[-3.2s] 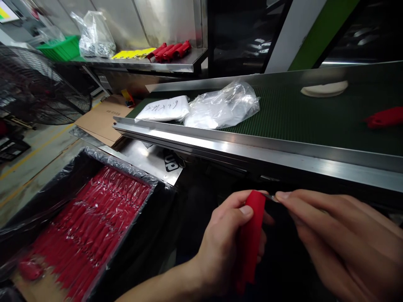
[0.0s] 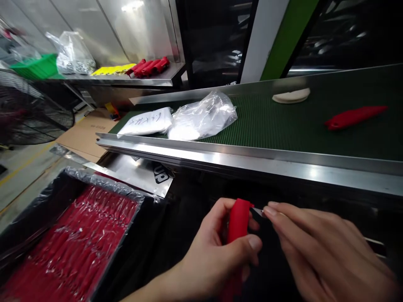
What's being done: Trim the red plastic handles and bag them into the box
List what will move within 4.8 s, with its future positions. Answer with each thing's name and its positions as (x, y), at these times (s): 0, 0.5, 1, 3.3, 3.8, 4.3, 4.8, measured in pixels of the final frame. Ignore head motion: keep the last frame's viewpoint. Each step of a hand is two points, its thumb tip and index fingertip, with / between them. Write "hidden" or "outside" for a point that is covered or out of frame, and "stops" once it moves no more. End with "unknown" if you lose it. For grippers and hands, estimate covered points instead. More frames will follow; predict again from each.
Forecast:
red plastic handle: (237, 243) (240, 245) (226, 250) (289, 126) (276, 128) stops
red plastic handle: (355, 117) (355, 117) (355, 117) (355, 117) (362, 106) (376, 183) (262, 239)
small trimming knife: (309, 230) (290, 217) (264, 217) hidden hidden outside (289, 234)
left hand: (267, 239)/(247, 221) (267, 246)/(255, 229) (243, 235)/(247, 217) (292, 137)/(306, 115) (371, 116)/(352, 104) (376, 210)/(371, 154) (238, 239)/(235, 206)
right hand: (283, 233)/(266, 215) (290, 229)/(277, 211) (275, 232)/(260, 216) unknown

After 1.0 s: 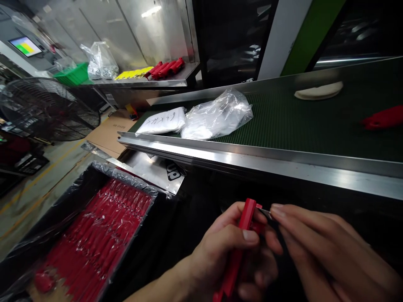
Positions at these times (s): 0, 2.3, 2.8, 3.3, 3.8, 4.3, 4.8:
red plastic handle: (237, 249) (315, 123) (299, 126) stops
red plastic handle: (389, 117) (389, 117) outside outside (277, 243) (232, 236) (220, 241)
small trimming knife: (280, 221) hidden hidden outside (309, 242) (258, 224) (251, 205)
left hand: (255, 236)/(261, 219) (318, 136)/(338, 111) outside outside (251, 239)/(248, 206) (231, 231)/(230, 202) (226, 234)/(225, 210)

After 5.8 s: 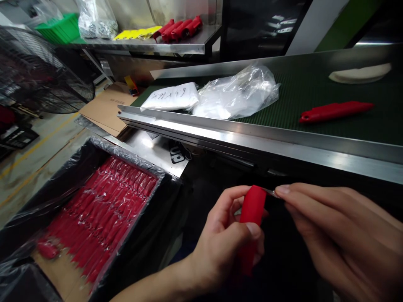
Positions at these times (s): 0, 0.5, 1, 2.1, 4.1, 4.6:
red plastic handle: (251, 226) (249, 231) (246, 219) (245, 196) (266, 235) (261, 244)
small trimming knife: (283, 199) (282, 199) (270, 222) (320, 242) (326, 183) (306, 209)
left hand: (262, 228)/(255, 193) (248, 211)/(255, 194) (239, 186)/(253, 180) (243, 166)/(249, 161) (301, 238)/(279, 203) (285, 227)/(287, 208)
right hand: (300, 215)/(276, 195) (299, 221)/(277, 199) (289, 241)/(262, 219) (282, 234)/(289, 205) (328, 208)/(325, 184) (319, 230)/(307, 211)

